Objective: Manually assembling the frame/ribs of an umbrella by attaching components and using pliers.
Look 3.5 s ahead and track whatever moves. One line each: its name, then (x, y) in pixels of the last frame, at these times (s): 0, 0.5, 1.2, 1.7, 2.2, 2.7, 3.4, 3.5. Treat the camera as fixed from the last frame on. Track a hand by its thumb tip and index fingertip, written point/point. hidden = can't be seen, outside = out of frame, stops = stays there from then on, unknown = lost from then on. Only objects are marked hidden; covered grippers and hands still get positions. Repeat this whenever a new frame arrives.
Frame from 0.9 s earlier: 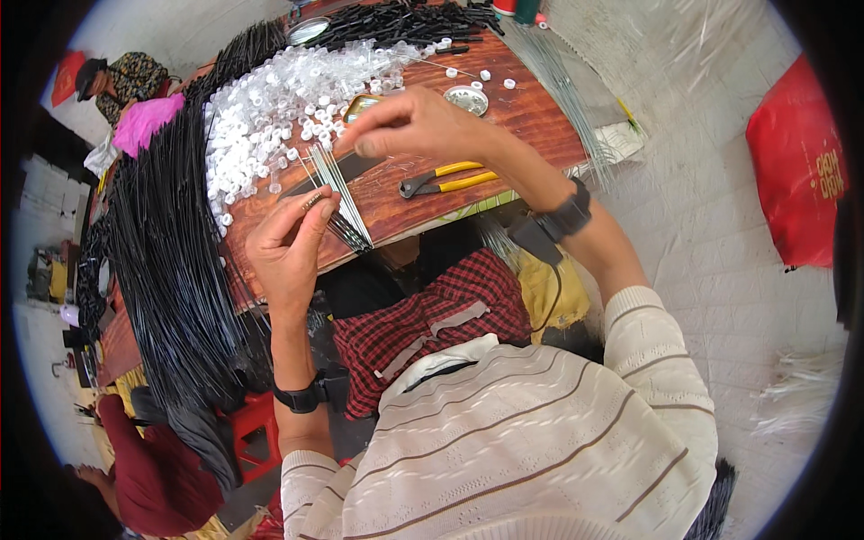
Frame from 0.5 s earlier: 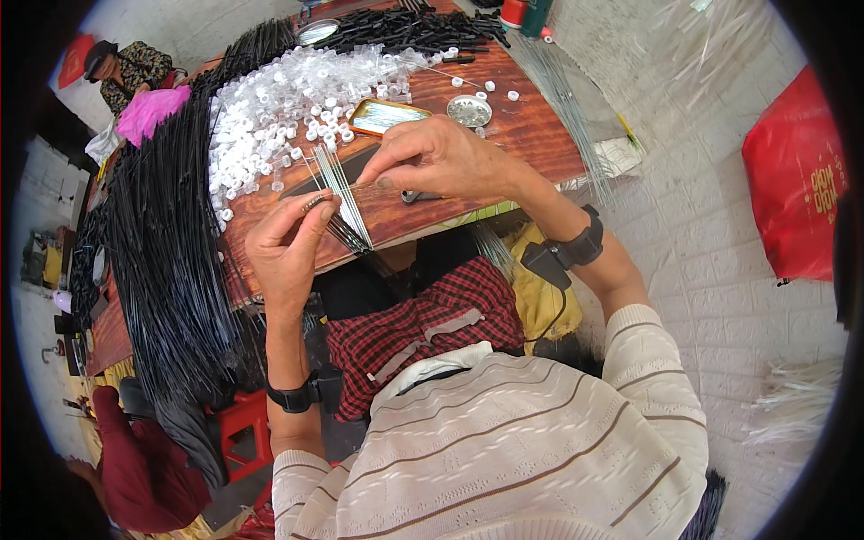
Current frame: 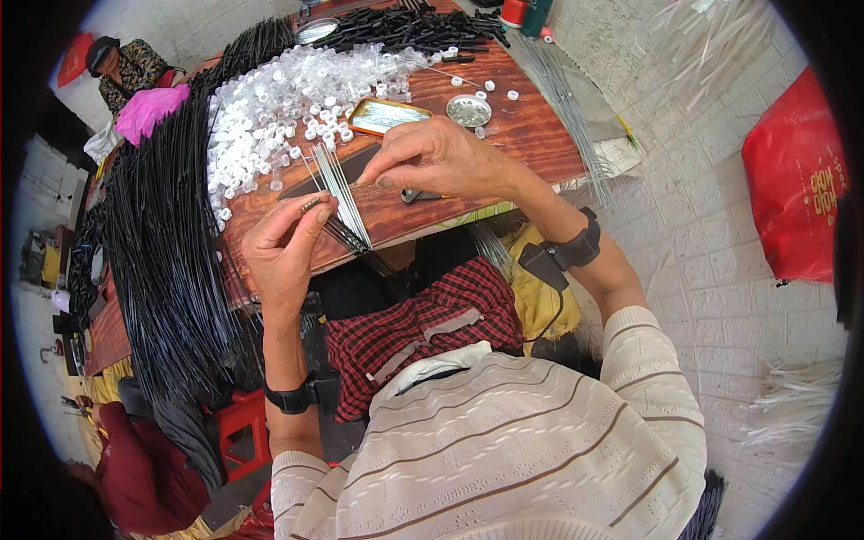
bunch of black umbrella ribs: (338, 231) (339, 231) (341, 233) (346, 228) (351, 233) (358, 228) (355, 241) (356, 241)
thin metal wire: (354, 186) (355, 188) (355, 184) (360, 181) (343, 196) (348, 198) (351, 229) (354, 230)
right hand: (387, 186)/(367, 181) (388, 192)/(367, 185) (392, 181)/(371, 174) (394, 174)/(374, 170) (365, 190)/(349, 180) (353, 239)/(344, 223) (352, 256)/(351, 236) (353, 256)/(351, 237)

